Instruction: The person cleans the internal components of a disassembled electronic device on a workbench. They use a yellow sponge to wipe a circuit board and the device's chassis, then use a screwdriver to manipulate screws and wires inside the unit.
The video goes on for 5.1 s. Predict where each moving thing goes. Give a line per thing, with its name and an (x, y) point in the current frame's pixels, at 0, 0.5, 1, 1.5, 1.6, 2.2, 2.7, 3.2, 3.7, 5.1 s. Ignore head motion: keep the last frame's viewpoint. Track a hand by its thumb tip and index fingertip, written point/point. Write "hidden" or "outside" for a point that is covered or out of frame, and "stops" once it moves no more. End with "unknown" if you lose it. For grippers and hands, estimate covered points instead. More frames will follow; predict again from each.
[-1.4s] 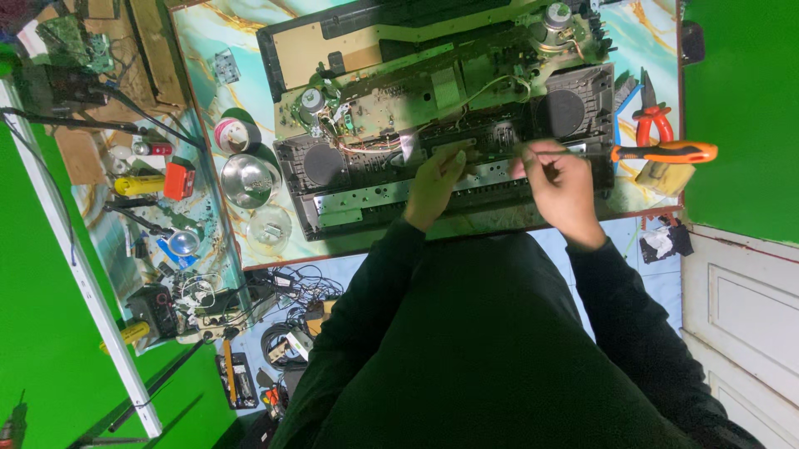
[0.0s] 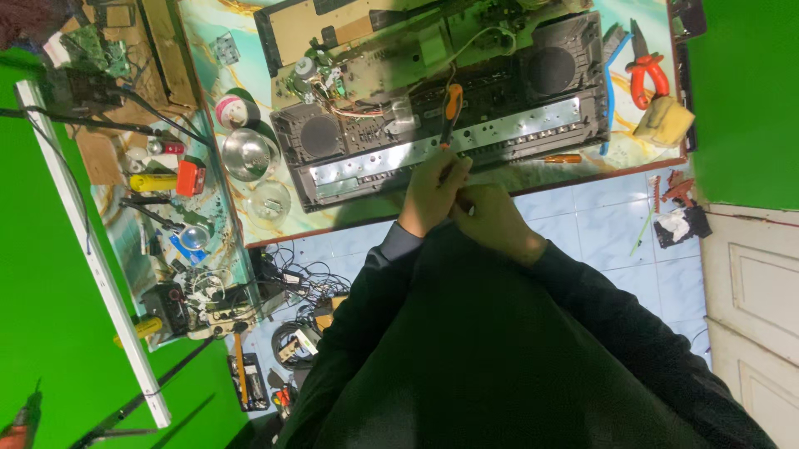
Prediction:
orange and black screwdriver: (448, 125) (507, 154) (514, 162) (531, 159) (535, 156) (529, 155) (525, 169) (528, 169) (529, 173) (570, 138)
left hand: (467, 162)/(460, 172) (522, 194)/(505, 205) (530, 195)/(535, 195) (544, 190)/(544, 193) (549, 183)/(539, 194) (539, 181)/(544, 179) (533, 190)/(536, 188) (535, 190)/(541, 191) (539, 191)/(545, 191) (511, 187)/(523, 175)
right hand: (453, 205)/(455, 205) (531, 213)/(533, 197) (561, 201)/(559, 191) (568, 191)/(566, 182) (571, 192)/(569, 180) (568, 183)/(569, 170) (547, 185)/(548, 177) (551, 182)/(550, 175) (550, 177)/(550, 171) (556, 155)/(548, 149)

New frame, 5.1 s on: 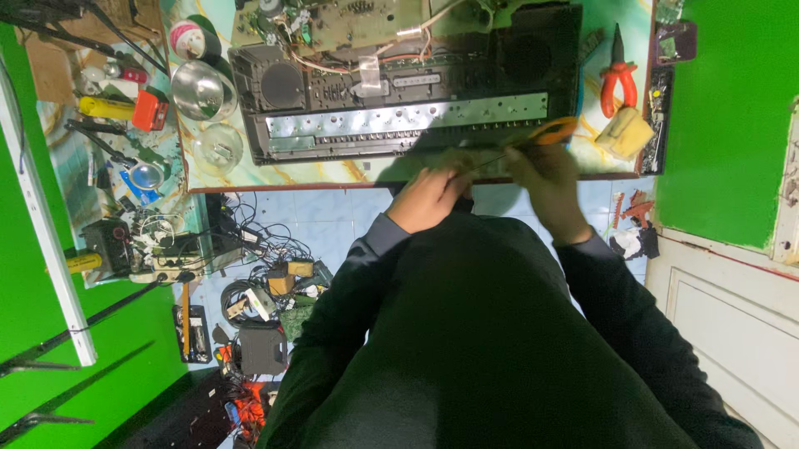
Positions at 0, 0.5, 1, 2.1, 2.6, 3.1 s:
orange and black screwdriver: (527, 140) (541, 119) (506, 127) (458, 106) (454, 112) (448, 110)
large circuit board with speakers and wires: (381, 21) (381, 21) (381, 21) (389, 40) stops
left hand: (462, 181)/(476, 171) (385, 121)/(395, 103) (394, 96)/(402, 67) (400, 97)/(396, 91) stops
right hand: (509, 156)/(504, 148) (436, 115)/(432, 113) (407, 78)/(412, 75) (408, 71)/(412, 64) stops

